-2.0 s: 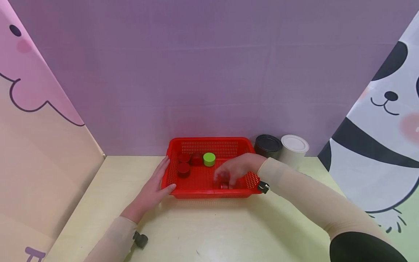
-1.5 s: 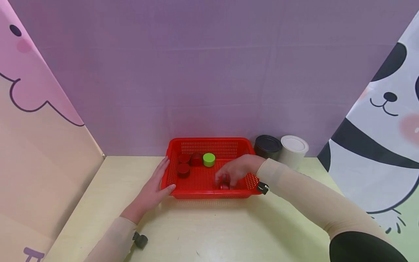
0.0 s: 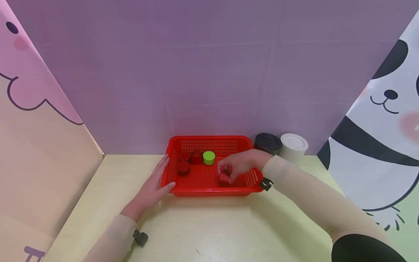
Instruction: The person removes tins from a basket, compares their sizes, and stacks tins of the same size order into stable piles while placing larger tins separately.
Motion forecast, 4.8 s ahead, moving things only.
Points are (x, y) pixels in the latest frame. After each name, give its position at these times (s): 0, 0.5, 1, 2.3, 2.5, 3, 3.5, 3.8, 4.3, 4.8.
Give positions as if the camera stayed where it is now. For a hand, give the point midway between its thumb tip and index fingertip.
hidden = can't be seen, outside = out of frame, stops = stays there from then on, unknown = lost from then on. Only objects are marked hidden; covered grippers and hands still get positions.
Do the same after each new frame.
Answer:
small red tin: (225, 175) (227, 164) (242, 156) (275, 164) (277, 165) (275, 173) (273, 175) stops
right hand: (233, 178) (236, 165) (251, 156) (282, 166) (284, 168) (283, 174) (281, 175) (280, 177) (279, 176) (280, 173)

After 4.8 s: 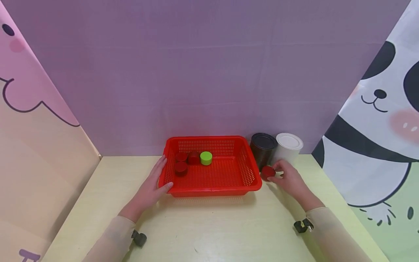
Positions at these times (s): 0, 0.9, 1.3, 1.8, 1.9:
right hand: (276, 171) (248, 147) (231, 145) (220, 145) (218, 145)

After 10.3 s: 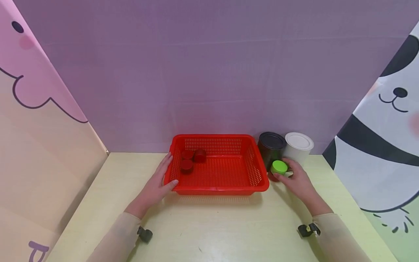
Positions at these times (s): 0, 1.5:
right hand: (283, 165) (265, 151)

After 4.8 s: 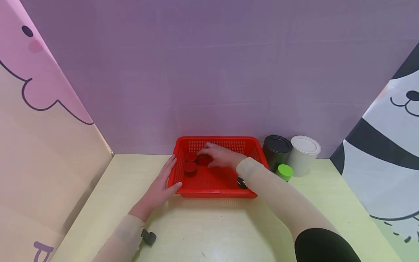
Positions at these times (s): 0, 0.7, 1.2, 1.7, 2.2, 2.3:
small red tin: (204, 159) (207, 160) (207, 160) (206, 158) (206, 151) (207, 149)
right hand: (211, 160) (212, 162) (212, 162) (212, 159) (213, 151) (214, 150)

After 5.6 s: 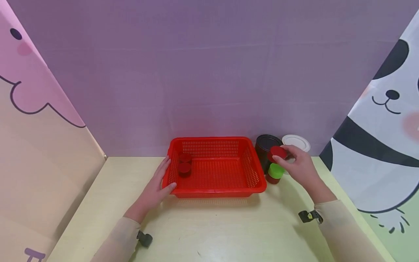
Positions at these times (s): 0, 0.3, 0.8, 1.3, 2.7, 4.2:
small red tin: (278, 154) (279, 157) (280, 162) (279, 163) (278, 164) hidden
right hand: (281, 152) (282, 155) (284, 159) (282, 160) (287, 157) (249, 145)

